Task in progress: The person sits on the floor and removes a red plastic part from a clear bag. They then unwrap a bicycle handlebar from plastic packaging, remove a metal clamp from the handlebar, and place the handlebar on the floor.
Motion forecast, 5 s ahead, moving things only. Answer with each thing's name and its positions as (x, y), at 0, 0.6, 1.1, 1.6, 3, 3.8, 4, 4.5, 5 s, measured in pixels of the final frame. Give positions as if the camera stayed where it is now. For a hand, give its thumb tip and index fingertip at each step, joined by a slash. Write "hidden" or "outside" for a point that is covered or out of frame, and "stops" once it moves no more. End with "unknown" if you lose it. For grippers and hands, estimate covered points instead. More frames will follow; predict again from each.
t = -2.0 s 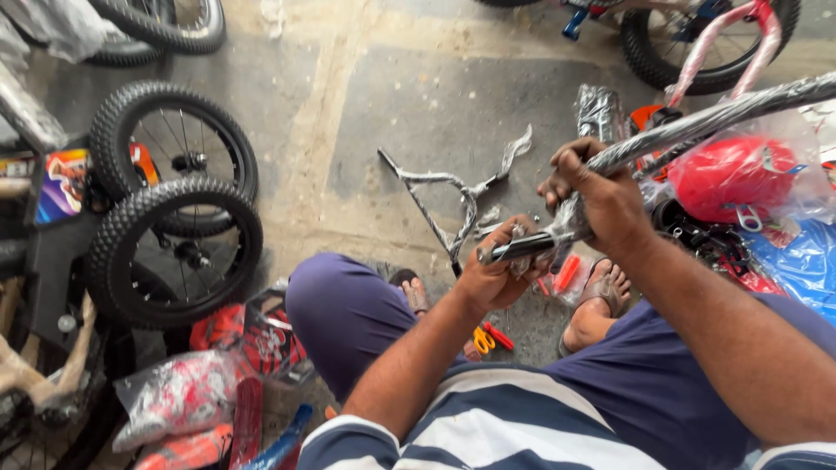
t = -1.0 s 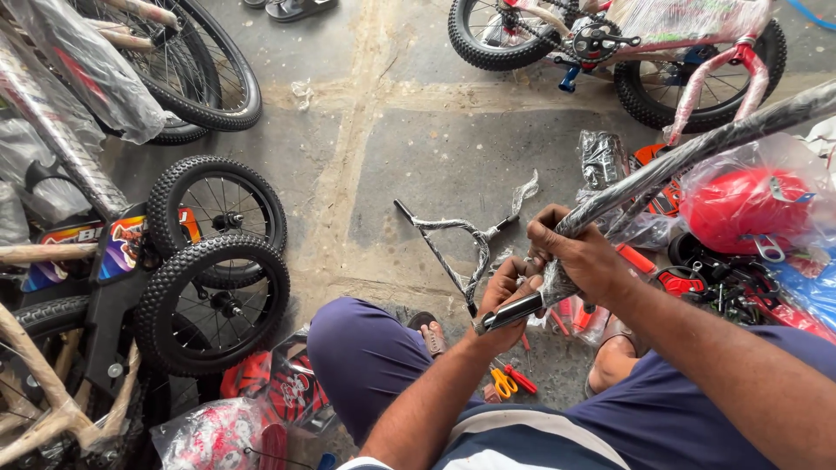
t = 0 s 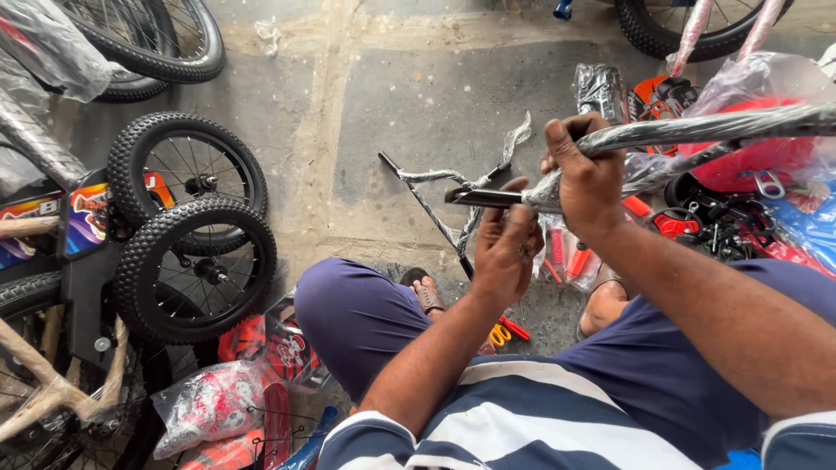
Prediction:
plastic-wrapped black handlebar: (673, 141) (547, 125) (478, 124) (529, 118) (651, 211) (611, 176) (569, 166) (502, 186) (514, 181)
torn piece of clear plastic wrap: (529, 242) (500, 235) (473, 230) (442, 211) hidden hidden hidden hidden hidden
crumpled strip of clear plastic: (517, 137) (517, 137) (517, 137) (517, 137) (534, 136) (442, 147) (439, 165) (400, 148) (379, 122)
left hand: (523, 210)/(525, 184) (469, 196)/(492, 208) (442, 202)/(468, 219) (424, 187)/(442, 202) (522, 173)/(518, 167) (418, 124)/(409, 150) (425, 152)/(417, 158) (433, 146)/(427, 152) (376, 136)/(414, 154)
right hand: (552, 124)/(559, 136) (492, 190)/(510, 159) (551, 192)/(573, 194) (607, 151)/(631, 134) (751, 237)/(772, 230) (676, 225)/(689, 210) (601, 209)/(612, 190) (519, 242)/(526, 219) (473, 250)/(474, 237)

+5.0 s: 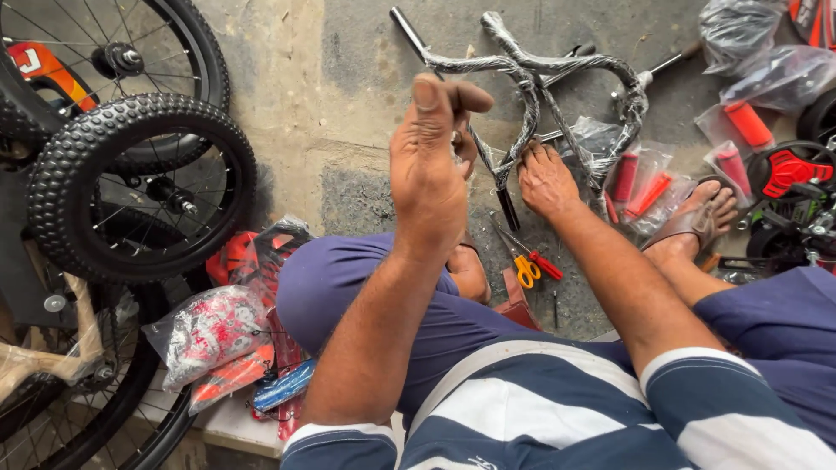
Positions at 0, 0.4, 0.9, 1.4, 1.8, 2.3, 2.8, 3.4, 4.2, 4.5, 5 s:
crumpled strip of clear plastic: (457, 146) (456, 128) (428, 133) (526, 177) (562, 184) (611, 207) (818, 242) (818, 441) hidden hidden hidden
left hand: (419, 92)/(483, 108) (402, 82)/(478, 98) (378, 95)/(454, 106) (506, 120)/(528, 113) (518, 118)/(573, 134) (537, 124)/(637, 135) (599, 134)/(691, 143) (573, 157)/(578, 154) (566, 158)/(567, 147) (592, 155)/(593, 138) (576, 112)/(586, 100)
right hand: (524, 175)/(525, 158) (518, 225)/(504, 208) (465, 211)/(461, 202) (535, 187)/(535, 169) (558, 214)/(554, 190) (611, 212)/(597, 178) (835, 261)/outside (821, 450)/(823, 444) (688, 403)/(688, 384) (733, 398)/(735, 381) (759, 162)/(785, 128)

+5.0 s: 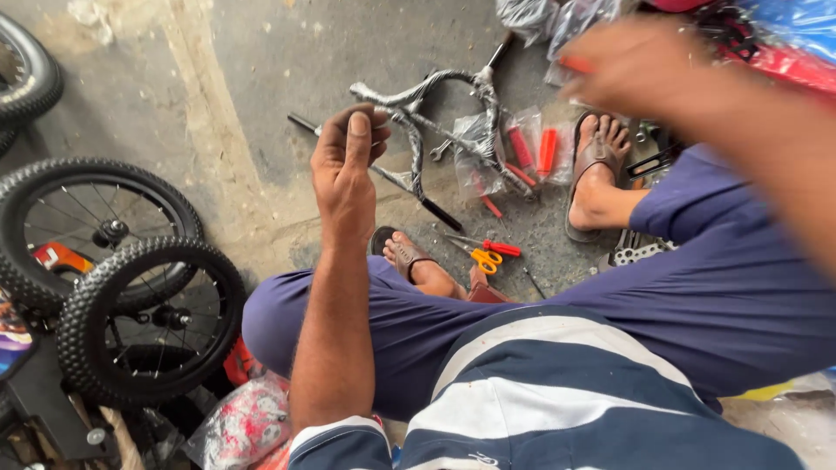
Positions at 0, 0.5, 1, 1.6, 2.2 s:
plastic-wrapped black handlebar: (447, 102) (447, 102) (432, 28) (429, 195) (424, 185)
left hand: (357, 121)/(370, 110) (308, 106)/(332, 96) (435, 123)/(388, 88) (486, 165)/(471, 141) (476, 168)/(472, 155)
right hand: (576, 99)/(582, 66) (512, 160)/(526, 140) (546, 105)/(532, 135) (731, 90)/(603, 116) (599, 164)/(592, 136)

